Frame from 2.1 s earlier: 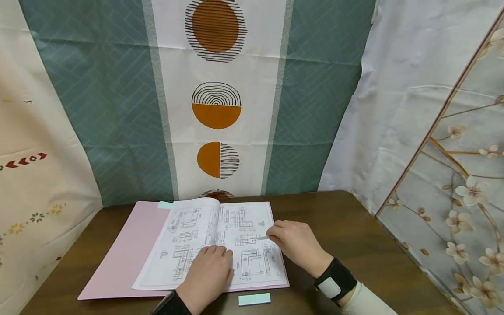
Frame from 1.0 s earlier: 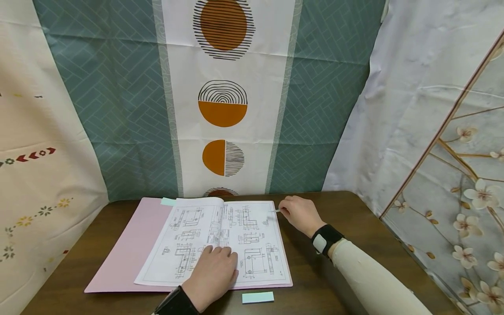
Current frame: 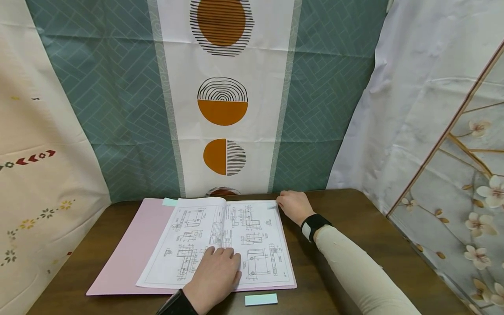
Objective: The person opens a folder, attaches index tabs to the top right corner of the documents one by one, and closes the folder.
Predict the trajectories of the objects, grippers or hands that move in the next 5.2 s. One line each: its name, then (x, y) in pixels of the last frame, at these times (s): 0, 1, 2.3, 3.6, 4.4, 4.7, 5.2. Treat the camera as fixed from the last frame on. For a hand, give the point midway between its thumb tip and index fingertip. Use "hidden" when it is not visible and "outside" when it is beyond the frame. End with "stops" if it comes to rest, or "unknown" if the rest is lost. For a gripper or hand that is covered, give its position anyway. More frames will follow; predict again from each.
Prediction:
left hand: (237, 270) (238, 270) (270, 223) (272, 216) (266, 215) (263, 218) (250, 220)
right hand: (276, 204) (277, 208) (278, 209) (278, 209) (277, 209) (278, 210) (281, 216)

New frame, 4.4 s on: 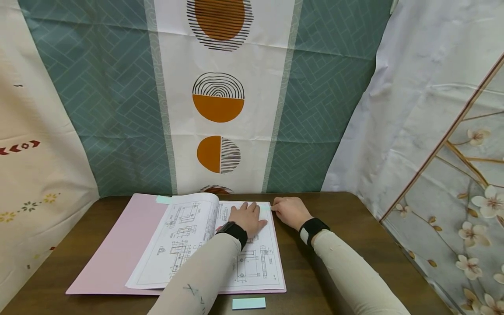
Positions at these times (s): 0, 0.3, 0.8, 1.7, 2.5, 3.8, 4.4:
pink folder with documents: (194, 240) (194, 240) (194, 240) (194, 240) (201, 247) (203, 244) (223, 247)
left hand: (260, 215) (256, 219) (243, 221) (191, 245) (144, 258) (99, 228) (170, 203)
right hand: (271, 210) (272, 211) (274, 218) (278, 259) (279, 284) stops

